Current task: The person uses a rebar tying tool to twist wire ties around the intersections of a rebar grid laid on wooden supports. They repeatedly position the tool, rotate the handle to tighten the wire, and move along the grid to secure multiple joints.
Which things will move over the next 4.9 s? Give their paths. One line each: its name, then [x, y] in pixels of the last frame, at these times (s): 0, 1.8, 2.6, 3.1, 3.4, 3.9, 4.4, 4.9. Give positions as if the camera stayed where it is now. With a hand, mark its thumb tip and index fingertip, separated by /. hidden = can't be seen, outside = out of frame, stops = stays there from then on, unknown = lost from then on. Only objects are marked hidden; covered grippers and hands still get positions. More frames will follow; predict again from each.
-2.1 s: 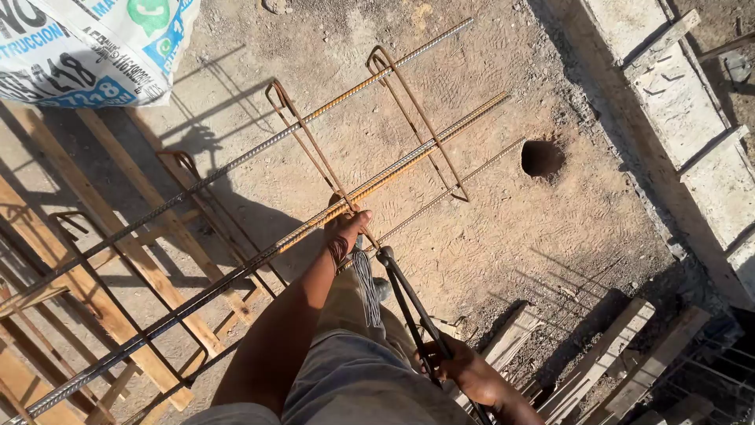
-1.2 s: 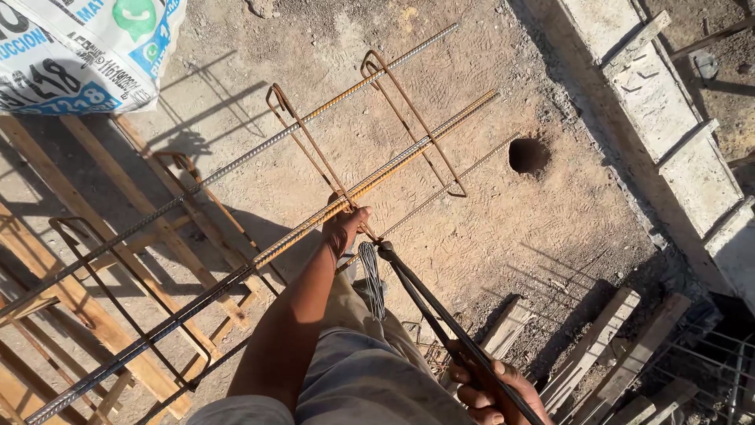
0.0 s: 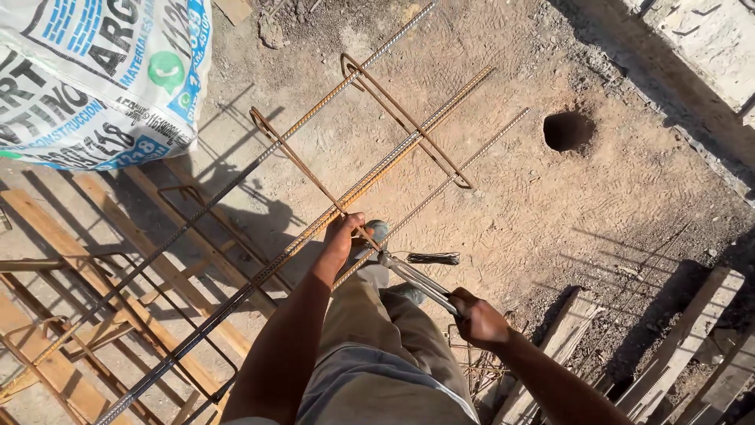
long steel tying pliers: [427, 286] hidden [446, 46] [452, 60] [451, 52] [444, 54] [465, 56] [469, 35]
folded bundle of tie wire: [432, 257] [440, 292] [455, 297] [464, 301] [454, 209] [414, 175] [421, 178] [401, 268]
left hand: [359, 216]/[361, 220] [424, 316]/[419, 318] [462, 307]/[455, 291] [474, 308]/[472, 315] [466, 212]/[463, 219] [436, 157]/[438, 168] [460, 159]/[451, 170] [441, 252]/[463, 237]

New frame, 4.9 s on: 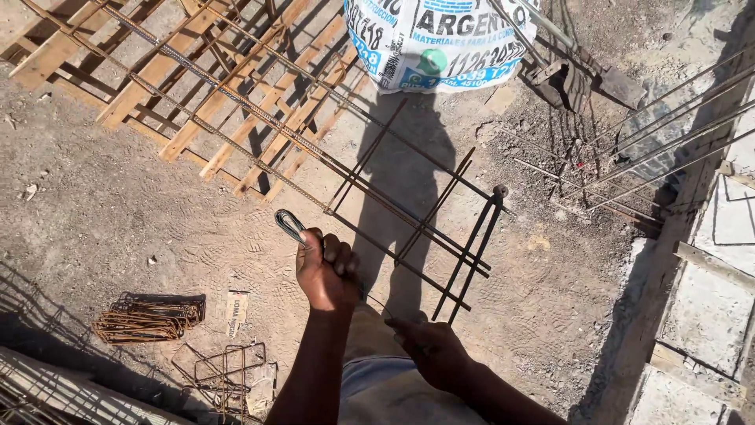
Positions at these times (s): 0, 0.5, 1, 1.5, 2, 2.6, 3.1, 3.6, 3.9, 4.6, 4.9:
folded bundle of tie wire: [295, 229] [266, 236] [263, 227] [276, 187] [427, 241] [400, 249] [385, 253] hidden hidden hidden [354, 329]
left hand: [305, 232]/[320, 251] [287, 236]/[302, 257] [292, 228]/[310, 248] [302, 190]/[318, 207] [436, 258]/[457, 259] [394, 254]/[388, 257] [399, 245]/[396, 249] [375, 270]/[377, 261] [390, 266]/[392, 255] [369, 270]/[387, 271] [347, 271]/[370, 278]
right hand: [400, 338]/[388, 324] [418, 322]/[414, 302] [424, 298]/[423, 275] [428, 301]/[415, 279] [438, 292]/[450, 266] [382, 309]/[385, 298] [375, 267]/[377, 269] [380, 271]/[382, 275] [381, 268]/[383, 273] [378, 277]/[377, 284] [363, 305]/[374, 297]

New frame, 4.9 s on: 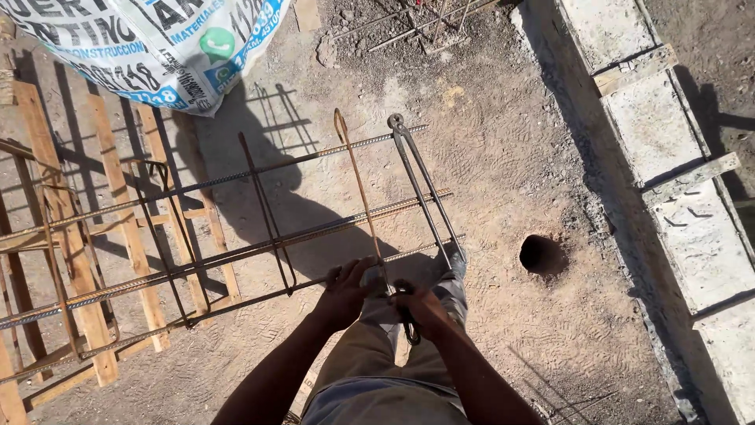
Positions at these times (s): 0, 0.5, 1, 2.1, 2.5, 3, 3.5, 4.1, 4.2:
long steel tying pliers: [423, 189] [423, 189] [418, 169] [396, 320] [386, 313] [395, 331] [413, 317] [412, 315] [405, 312]
folded bundle of tie wire: [408, 321] [392, 305] [385, 302] stops
left hand: [357, 296]/[379, 282] [366, 285]/[380, 273] [354, 273]/[361, 271] [392, 229]/[384, 236] [391, 231]/[395, 234] [400, 241]/[390, 253] [390, 240]/[392, 245] [400, 306]/[389, 288] [425, 317]/[423, 320]
right hand: [395, 300]/[394, 283] [381, 274]/[386, 272] [424, 224]/[446, 202] [411, 368]/[407, 359] [427, 379]/[407, 342] [424, 403]/[418, 387] [419, 362]/[428, 349] [430, 362]/[424, 351] [421, 375]/[427, 348]

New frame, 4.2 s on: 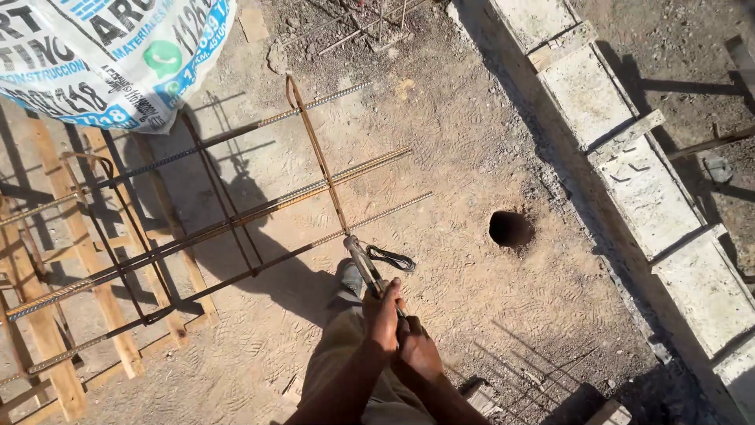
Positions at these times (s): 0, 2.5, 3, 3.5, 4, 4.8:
long steel tying pliers: [372, 277] hidden hidden outside outside outside
folded bundle of tie wire: [390, 259] [314, 76] [302, 59] [305, 71] [318, 70] [318, 74]
left hand: [392, 280]/[392, 285] [320, 71]/[302, 85] [298, 58]/[322, 66] [306, 70]/[305, 90] [333, 68]/[324, 94] [335, 73]/[323, 97]

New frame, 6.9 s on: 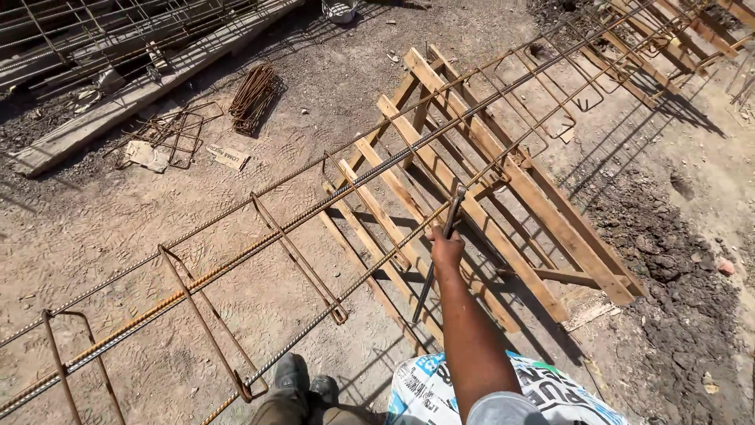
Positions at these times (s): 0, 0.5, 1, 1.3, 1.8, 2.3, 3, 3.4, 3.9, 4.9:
long steel tying pliers: [441, 248] [525, 250] [499, 188] [499, 175] [483, 161] [479, 161] [494, 193] [405, 239] [330, 299] outside
folded bundle of tie wire: hidden hidden hidden [465, 166] [452, 166] [453, 174] [353, 289] outside outside outside
long rebar cage with stirrups: [389, 163] [389, 163] [389, 163] [465, 98] [465, 87] [469, 84] [306, 197] [306, 197] [306, 197] [149, 267]
right hand: [433, 229]/[432, 237] [523, 228]/[528, 226] [484, 181]/[495, 191] [485, 179]/[487, 183] [480, 167]/[480, 174] [475, 164]/[480, 159] [481, 203]/[482, 202] [401, 255]/[392, 239] [320, 323]/[320, 307] outside

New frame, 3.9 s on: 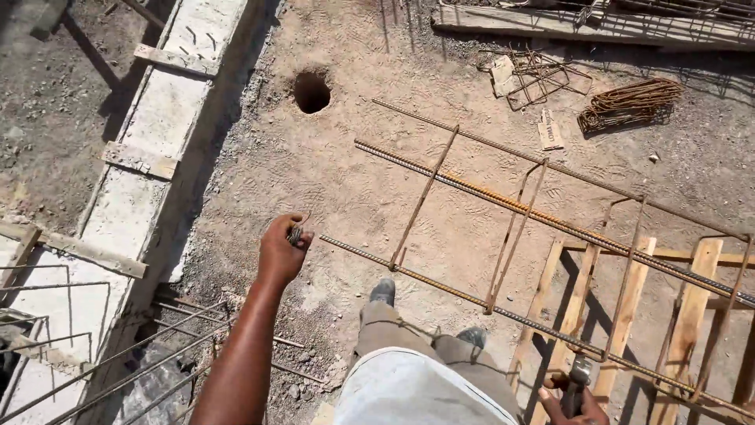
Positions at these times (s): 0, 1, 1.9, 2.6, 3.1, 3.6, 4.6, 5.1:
long steel tying pliers: [574, 392] [409, 333] [404, 306] [419, 312] [418, 319] [417, 314] [418, 324] [421, 312]
folded bundle of tie wire: [295, 235] [322, 225] [329, 234] [323, 225] [303, 224] [326, 225] [406, 265] [392, 280]
long rebar cage with stirrups: [566, 228] [542, 228] [575, 245] [563, 240] [558, 243] [548, 234] [595, 265] [589, 263]
left hand: [312, 234]/[305, 228] [331, 232]/[323, 231] [336, 244]/[330, 245] [335, 240]/[319, 246] [325, 229]/[323, 240] [341, 224]/[334, 246] [397, 269]/[394, 266] [378, 272]/[381, 272]
right hand: [544, 391]/[554, 380] [398, 312]/[408, 315] [400, 278]/[417, 284] [418, 287]/[432, 288] [421, 292]/[434, 295] [421, 286]/[430, 290] [416, 303]/[431, 293] [413, 294]/[424, 290]

